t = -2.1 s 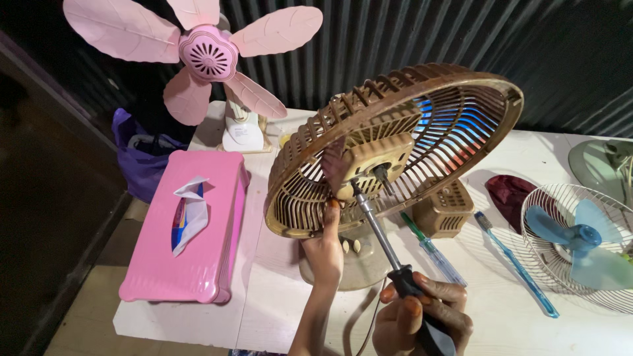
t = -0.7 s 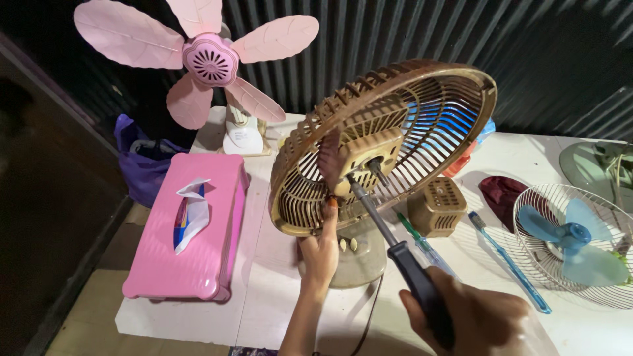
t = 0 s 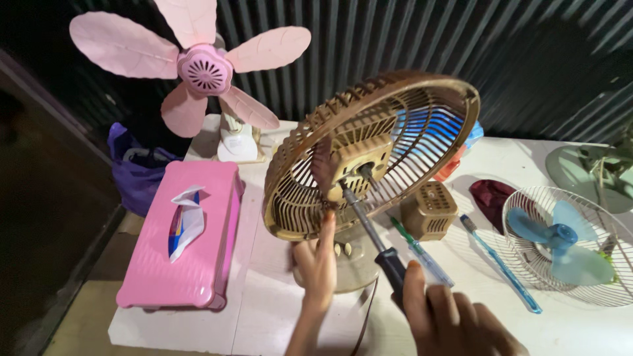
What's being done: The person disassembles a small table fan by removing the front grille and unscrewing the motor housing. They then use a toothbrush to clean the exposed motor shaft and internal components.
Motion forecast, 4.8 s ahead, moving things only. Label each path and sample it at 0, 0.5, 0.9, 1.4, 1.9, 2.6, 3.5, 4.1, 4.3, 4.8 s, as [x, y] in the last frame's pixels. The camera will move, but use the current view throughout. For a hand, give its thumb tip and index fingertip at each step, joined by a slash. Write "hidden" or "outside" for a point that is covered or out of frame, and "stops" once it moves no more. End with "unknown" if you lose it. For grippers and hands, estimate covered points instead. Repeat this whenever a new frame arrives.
black-handled screwdriver: [388, 259] [391, 263] [394, 261] [398, 250] [369, 254] [375, 257] [374, 260] [374, 263] [368, 262] [367, 263]
left hand: [330, 225]/[329, 243] [392, 250]/[399, 243] [394, 250]/[402, 236] [390, 250]/[399, 227] [359, 252]/[373, 218] [355, 244]/[367, 223] [352, 251]/[367, 221] [356, 234]/[370, 221] [357, 235]/[369, 216] [355, 230]/[361, 213]
right hand: [427, 292]/[424, 264] [387, 322]/[434, 297] [406, 301]/[427, 296] [423, 301]/[432, 256] [379, 317]/[399, 284] [372, 305]/[401, 285] [371, 309]/[398, 292] [372, 309]/[390, 293] [356, 312]/[413, 276] [356, 307]/[407, 290]

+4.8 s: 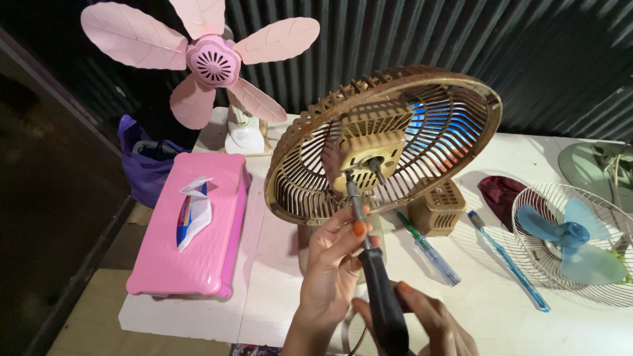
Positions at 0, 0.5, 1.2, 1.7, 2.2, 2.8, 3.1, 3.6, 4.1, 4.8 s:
black-handled screwdriver: [372, 260] [377, 260] [393, 272] [390, 263] [387, 259] [388, 257] [391, 256] [395, 252] [393, 254] [398, 252]
left hand: [361, 227]/[367, 209] [357, 222]/[365, 206] [369, 233]/[379, 213] [365, 225]/[377, 207] [363, 221]/[376, 204] [366, 216]/[373, 202] [365, 217]/[377, 197] [370, 218]/[382, 197] [369, 216]/[377, 202] [369, 219]/[378, 204]
right hand: [360, 304]/[413, 288] [371, 304]/[415, 296] [396, 314]/[426, 289] [391, 300]/[412, 278] [389, 296]/[412, 274] [385, 292]/[428, 279] [393, 296]/[423, 278] [402, 297]/[432, 281] [393, 290]/[426, 277] [404, 296]/[448, 283]

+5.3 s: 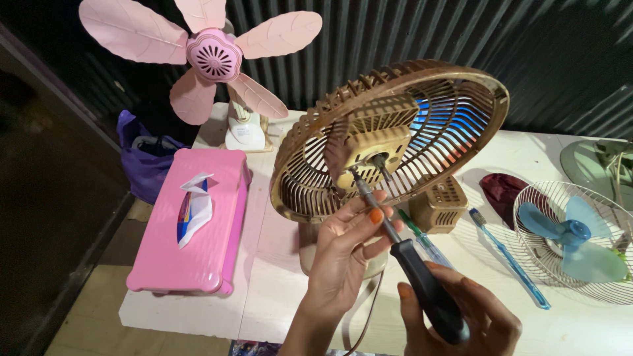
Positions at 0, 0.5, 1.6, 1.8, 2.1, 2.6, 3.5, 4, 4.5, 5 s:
left hand: [373, 214]/[382, 197] [370, 221]/[388, 194] [375, 211]/[389, 189] [370, 209]/[388, 188] [369, 210]/[391, 189] [370, 210]/[380, 193] [376, 214]/[384, 185] [374, 214]/[380, 191] [376, 216]/[379, 189] [371, 215]/[385, 184]
right hand: [403, 288]/[470, 284] [405, 287]/[425, 289] [399, 290]/[441, 290] [405, 318]/[439, 281] [405, 292]/[451, 297] [411, 295]/[460, 289] [412, 286]/[457, 282] [393, 288]/[460, 283] [396, 290]/[478, 296] [398, 282]/[453, 287]

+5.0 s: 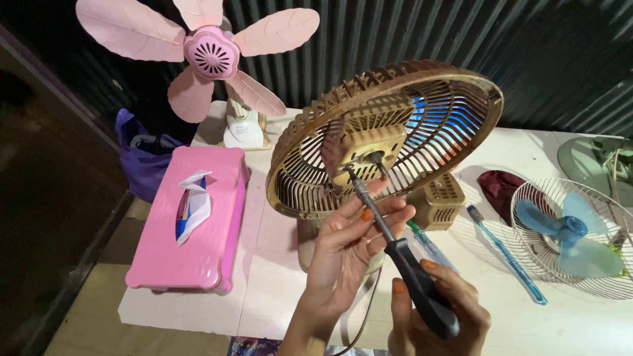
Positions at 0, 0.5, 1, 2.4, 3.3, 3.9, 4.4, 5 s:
black-handled screwdriver: [399, 251] [417, 267] [435, 252] [429, 246] [488, 316] [467, 283] [469, 281] [473, 274]
brown rear fan grille: [381, 141] [381, 141] [381, 141] [381, 141] [381, 141] [381, 141] [371, 143] [381, 171]
left hand: [369, 212]/[383, 182] [366, 213]/[358, 187] [348, 177]/[342, 166] [350, 180]/[341, 171] [554, 240]/[558, 236] [458, 239]/[456, 219] [301, 195]/[246, 172] [293, 217]/[295, 211]
right hand: [396, 279]/[450, 284] [423, 290]/[476, 302] [453, 277]/[477, 280] [452, 266]/[471, 263] [507, 329]/[510, 327] [498, 306]/[483, 295] [482, 306]/[469, 286] [451, 187]/[440, 189]

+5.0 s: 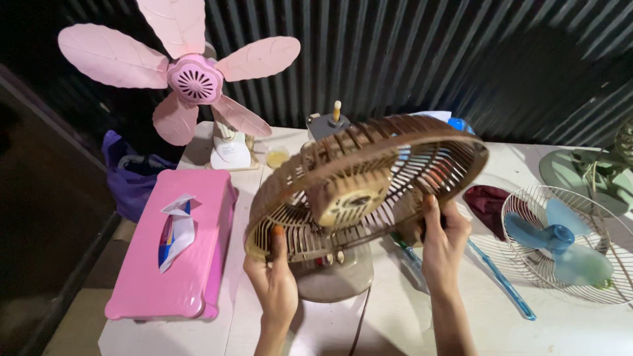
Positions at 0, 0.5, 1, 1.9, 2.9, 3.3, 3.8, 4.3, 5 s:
black-handled screwdriver: [459, 286] [460, 279] [465, 300] [447, 293] [443, 290] [442, 286] [439, 288] [434, 288] [430, 291]
brown rear fan grille: [362, 188] [376, 321] [362, 321] [269, 289] [338, 317] [337, 311] [232, 309] [229, 171] [361, 148]
left hand: [279, 235]/[281, 230] [304, 299]/[310, 270] [258, 316]/[300, 311] [172, 324]/[212, 301] [244, 295]/[279, 292] [246, 298]/[276, 288] [185, 308]/[200, 279] [199, 220]/[185, 199] [314, 140]/[329, 143]
right hand: [430, 201]/[421, 204] [437, 290]/[440, 284] [423, 304]/[434, 292] [419, 297]/[428, 285] [420, 301]/[425, 286] [422, 308]/[423, 287] [417, 301]/[419, 284] [412, 298]/[415, 285] [406, 302]/[411, 288]

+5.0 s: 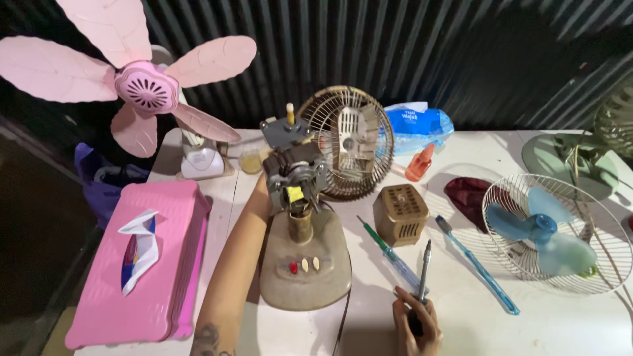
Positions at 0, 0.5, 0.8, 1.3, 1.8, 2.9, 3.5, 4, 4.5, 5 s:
black-handled screwdriver: [421, 292] [420, 294] [424, 294] [425, 297] [416, 294] [430, 85] [382, 33] [361, 31] [364, 29] [352, 25]
brown rear fan grille: [346, 142] [359, 158] stops
brown table fan base with motor: [301, 218] [301, 218] [301, 218] [301, 218] [301, 218] [295, 219] outside [243, 78] [259, 76] [270, 94]
left hand: [294, 138]/[310, 140] [302, 151]/[309, 151] [264, 162]/[250, 151] [292, 160]/[287, 150] [268, 179]/[277, 178] [324, 253]/[327, 236] [318, 220]/[264, 110] [298, 198]/[286, 145] [308, 209]/[289, 149] [293, 201]/[292, 151]
right hand: [397, 304]/[401, 290] [398, 308]/[401, 293] [405, 311]/[404, 296] [404, 313]/[404, 296] [413, 310]/[426, 295] [473, 33]/[456, 29] outside outside outside outside

